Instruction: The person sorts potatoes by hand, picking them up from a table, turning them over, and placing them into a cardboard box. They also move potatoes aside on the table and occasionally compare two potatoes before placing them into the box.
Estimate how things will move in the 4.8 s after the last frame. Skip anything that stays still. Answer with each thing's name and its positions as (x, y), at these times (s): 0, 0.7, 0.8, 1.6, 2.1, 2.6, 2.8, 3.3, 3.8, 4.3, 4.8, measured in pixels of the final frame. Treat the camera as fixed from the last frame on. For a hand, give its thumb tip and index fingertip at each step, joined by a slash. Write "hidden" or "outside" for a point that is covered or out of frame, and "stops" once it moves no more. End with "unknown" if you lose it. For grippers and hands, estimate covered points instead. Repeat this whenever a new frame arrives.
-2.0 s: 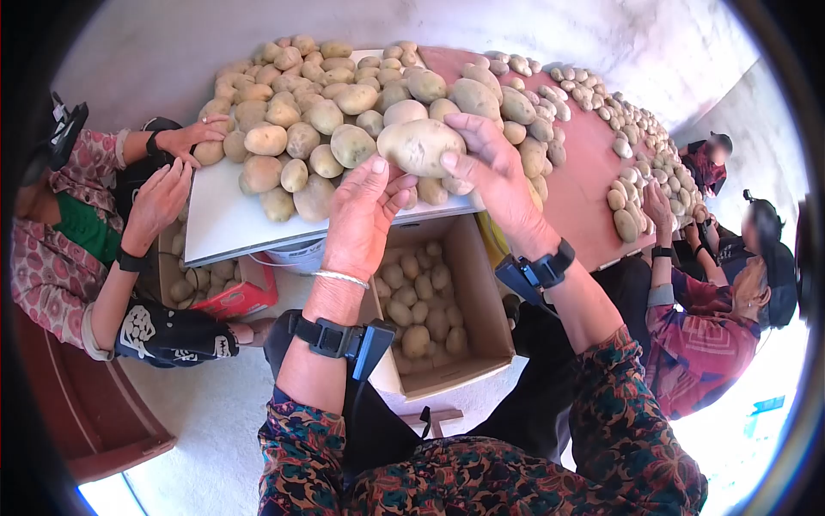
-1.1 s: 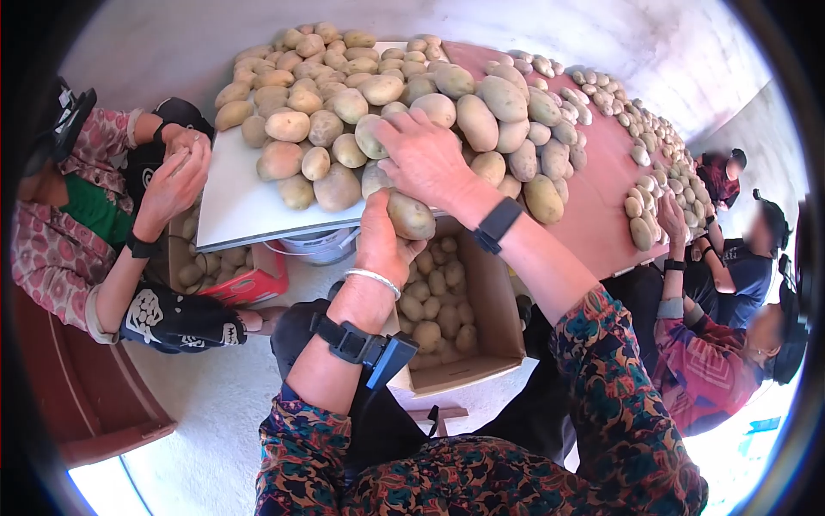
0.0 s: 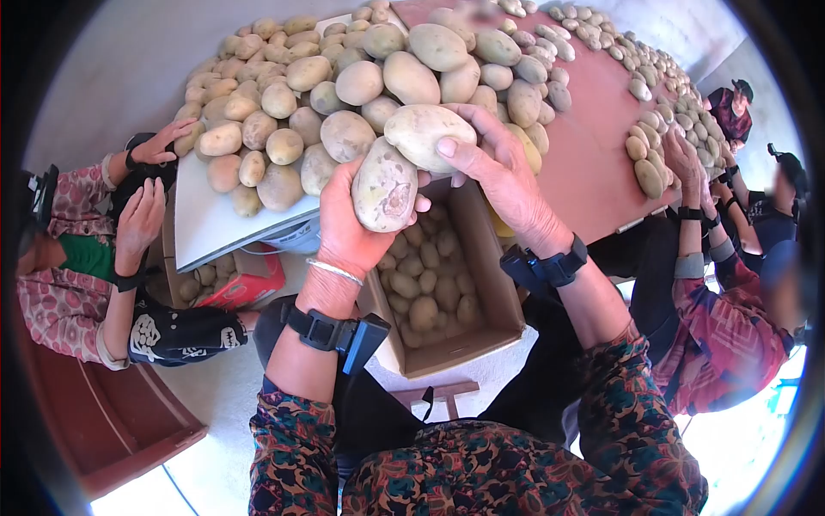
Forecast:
oblong scarred potato: (384, 187) (430, 194) (429, 213) (440, 284) hidden hidden hidden hidden hidden hidden hidden
pale greenish oval potato: (428, 137) (484, 167) (481, 177) (471, 292) hidden hidden hidden hidden hidden hidden hidden
large pale oval potato: (437, 46) (437, 46) (437, 46) (437, 46) (437, 46) (437, 46) (437, 46) (440, 55) (458, 61) (532, 158) (547, 158)
tapered yellow-tan potato: (410, 79) (410, 79) (410, 79) (410, 79) (410, 79) (410, 79) (410, 79) (410, 79) (410, 79) (410, 79) (426, 95)
left hand: (356, 158)/(402, 152) (444, 206)/(429, 163) (448, 217)/(436, 180) (423, 298)/(431, 293) (404, 263)/(415, 258) (434, 181)/(434, 164) (427, 168)/(424, 151) (459, 79)/(420, 18) (495, 94)/(468, 34) (454, 123)/(432, 73) (414, 103)/(450, 76)
right hand: (445, 141)/(440, 117) (494, 176)/(484, 155) (487, 187)/(479, 162) (483, 291)/(464, 278) (479, 291)/(464, 280) (455, 227)/(454, 225) (459, 180)/(457, 188) (487, 168)/(483, 176) (522, 156)/(509, 162) (565, 138)/(527, 142) (583, 139)/(546, 142)

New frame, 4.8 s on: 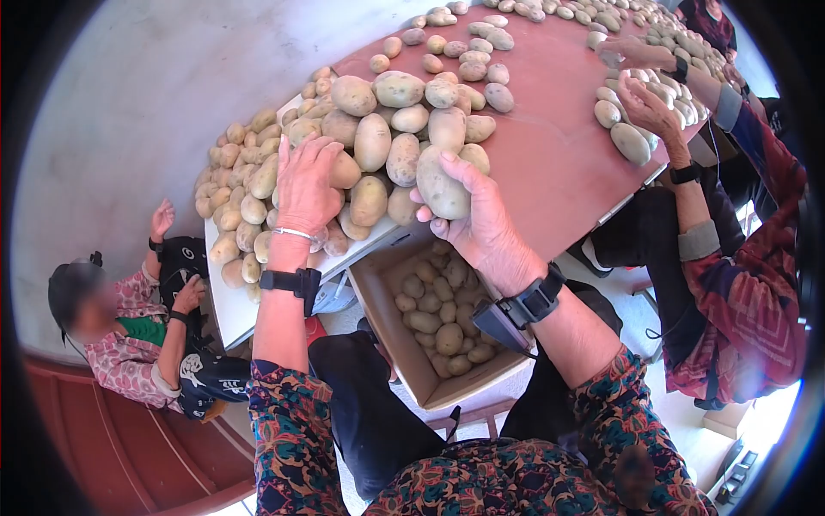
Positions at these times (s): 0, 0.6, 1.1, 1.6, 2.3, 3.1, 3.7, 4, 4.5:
large pale oval potato: (442, 182) (432, 182) (431, 173) (456, 164) (420, 248) hidden hidden hidden hidden
tapered yellow-tan potato: (335, 166) (290, 175) (349, 229) (393, 280) hidden hidden hidden hidden hidden
large speckled tan potato: (352, 94) (352, 94) (352, 94) (352, 94) (352, 94) (352, 94) (342, 92) (324, 88) (318, 220)
left hand: (322, 181)/(340, 146) (274, 183)/(274, 161) (321, 224)/(354, 208) (399, 285)/(391, 281) (370, 280)/(370, 268) (342, 275)/(348, 270) (341, 264)/(342, 259) (332, 260)/(332, 256) (318, 254)/(321, 251)
right hand: (449, 153)/(427, 170) (451, 147)/(416, 164) (452, 141)/(411, 155) (477, 132)/(434, 145) (400, 220)/(396, 246) (390, 225)/(392, 232) (333, 96)/(363, 70) (320, 104)/(343, 65) (330, 161)/(321, 187)

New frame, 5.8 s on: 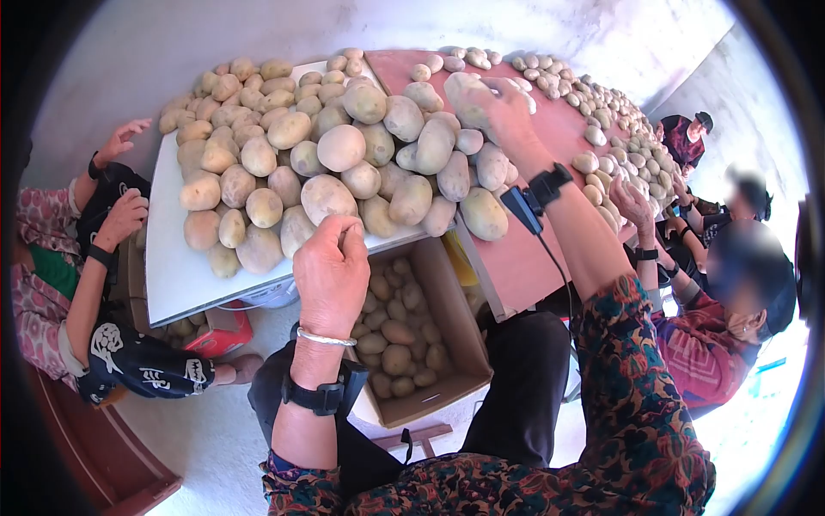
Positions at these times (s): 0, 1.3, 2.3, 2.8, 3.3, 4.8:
long greenish potato: (468, 94) (429, 377) stops
green-tinged oval potato: (365, 102) hidden (359, 97) (372, 85) (430, 269) hidden
left hand: (352, 228)/(351, 225) (327, 226)/(331, 226) (332, 223)/(334, 223) (312, 216)/(317, 216) (296, 207)/(304, 209) (263, 201)/(266, 208)
right hand: (462, 94)/(478, 87) (466, 339)/(458, 342) (349, 101)/(380, 68) (388, 57)/(383, 69) (452, 231)/(407, 260) (340, 152)/(343, 117)

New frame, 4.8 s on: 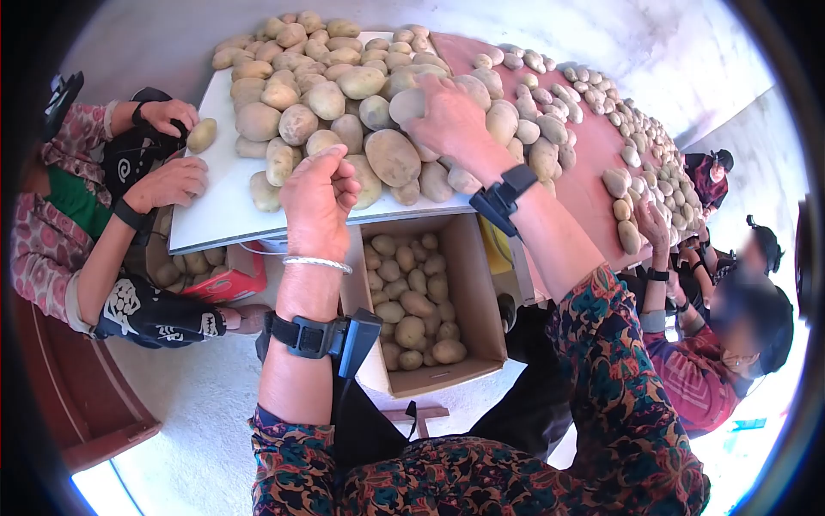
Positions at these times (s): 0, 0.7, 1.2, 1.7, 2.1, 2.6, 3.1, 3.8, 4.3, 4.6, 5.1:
smooth round pale potato: (410, 108) (436, 120) (461, 212) (448, 256) (424, 252) hidden hidden hidden hidden hidden hidden
pinkish blemished potato: (392, 157) (392, 157) (392, 157) (392, 157) (392, 157) (392, 157) (389, 146) (430, 275) (399, 275) hidden hidden
left hand: (337, 147)/(339, 154) (337, 152)/(337, 162) (327, 149)/(329, 150) (327, 141)/(327, 148) (320, 147)/(319, 146) (297, 150)/(301, 152) (293, 150)/(292, 158) (293, 149)/(294, 145) (292, 150)/(295, 147) (287, 153)/(291, 151) (286, 155)/(289, 150)
right hand: (414, 118)/(422, 86) (474, 98)/(436, 100) (503, 188)/(455, 202) (463, 241)/(451, 246) (444, 255)/(438, 257) (418, 178)/(427, 155) (401, 172)/(388, 133) (435, 257)/(436, 261) (417, 271)/(421, 259) (438, 206)/(436, 206) (486, 142)/(513, 123)

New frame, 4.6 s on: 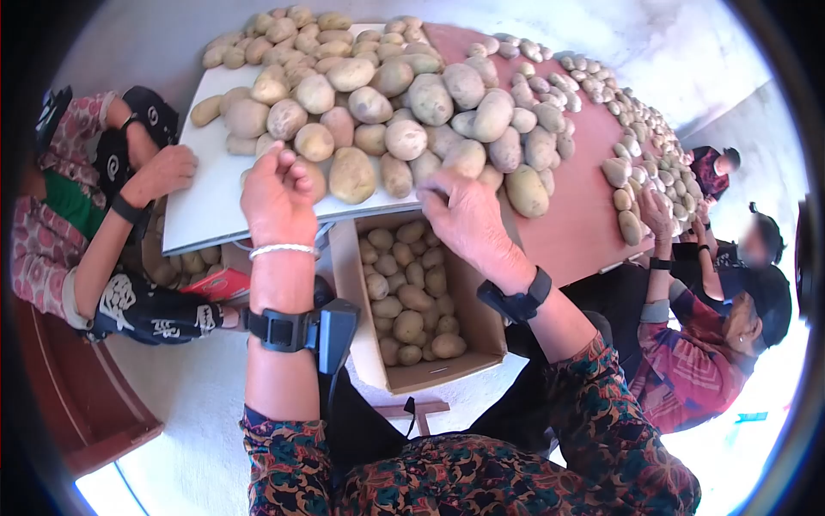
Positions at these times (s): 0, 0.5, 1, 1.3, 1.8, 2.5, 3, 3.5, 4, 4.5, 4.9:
long pale potato: (492, 115) (493, 111) (505, 117) (487, 153) (489, 173) (502, 178) (481, 233) hidden hidden hidden hidden
yellow-green potato: (526, 191) (526, 191) (526, 191) (526, 191) (526, 191) (526, 191) (526, 191) (526, 191) (526, 191) (526, 182) (539, 202)
left hand: (274, 144)/(279, 142) (273, 146)/(277, 142) (314, 143)/(321, 138) (418, 153)/(429, 156) (496, 188)/(482, 140) (501, 177)/(491, 153) (487, 213)/(464, 212) (466, 203)/(453, 199) (451, 197)/(444, 195) (457, 197)/(451, 196) (464, 208)/(457, 203)
right hand: (430, 193)/(427, 194) (478, 128)/(506, 109) (523, 122)/(509, 116) (516, 163)/(490, 148) (516, 197)/(520, 156) (522, 199)/(525, 159) (493, 232)/(486, 212) (445, 287)/(440, 278) (531, 183)/(526, 185) (521, 204)/(541, 184) (540, 208)/(552, 205)

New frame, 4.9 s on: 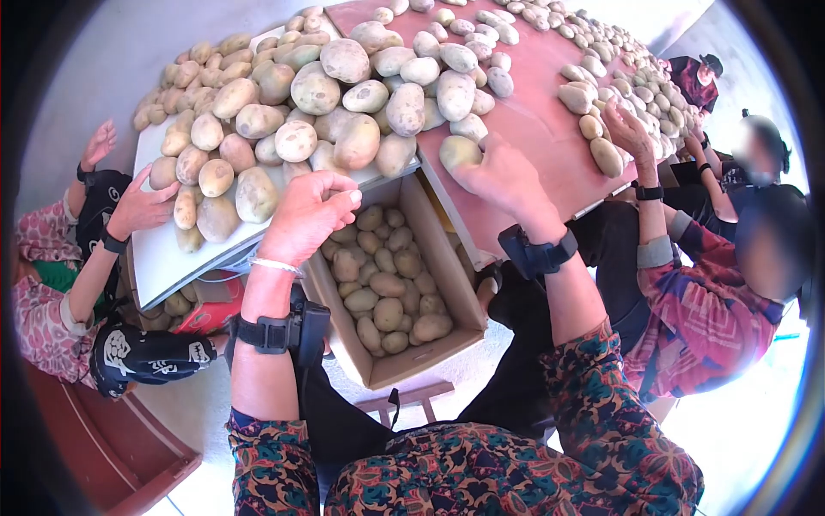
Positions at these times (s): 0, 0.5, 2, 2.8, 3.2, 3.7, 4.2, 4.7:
yellow-green potato: (462, 156) (447, 217) (417, 291) stops
mottled pinkish oblong potato: (405, 108) (405, 108) (404, 106) (421, 190) (378, 278) (382, 336) stops
plump tan potato: (357, 142) (357, 142) (357, 142) (357, 142) (357, 142) (350, 139) (348, 132) (379, 183)
left hand: (357, 194)/(357, 189) (352, 192)/(351, 189) (333, 203)/(337, 197) (327, 192)/(329, 187) (333, 172)/(330, 163) (324, 162)/(317, 141) (349, 163)/(330, 120) (373, 219)/(369, 175)
right hand: (461, 163)/(484, 154) (449, 186)/(447, 209) (390, 121)/(423, 103) (434, 138)/(422, 158) (385, 237)/(390, 239) (364, 163)/(341, 123) (371, 125)/(354, 105) (379, 186)/(372, 169)

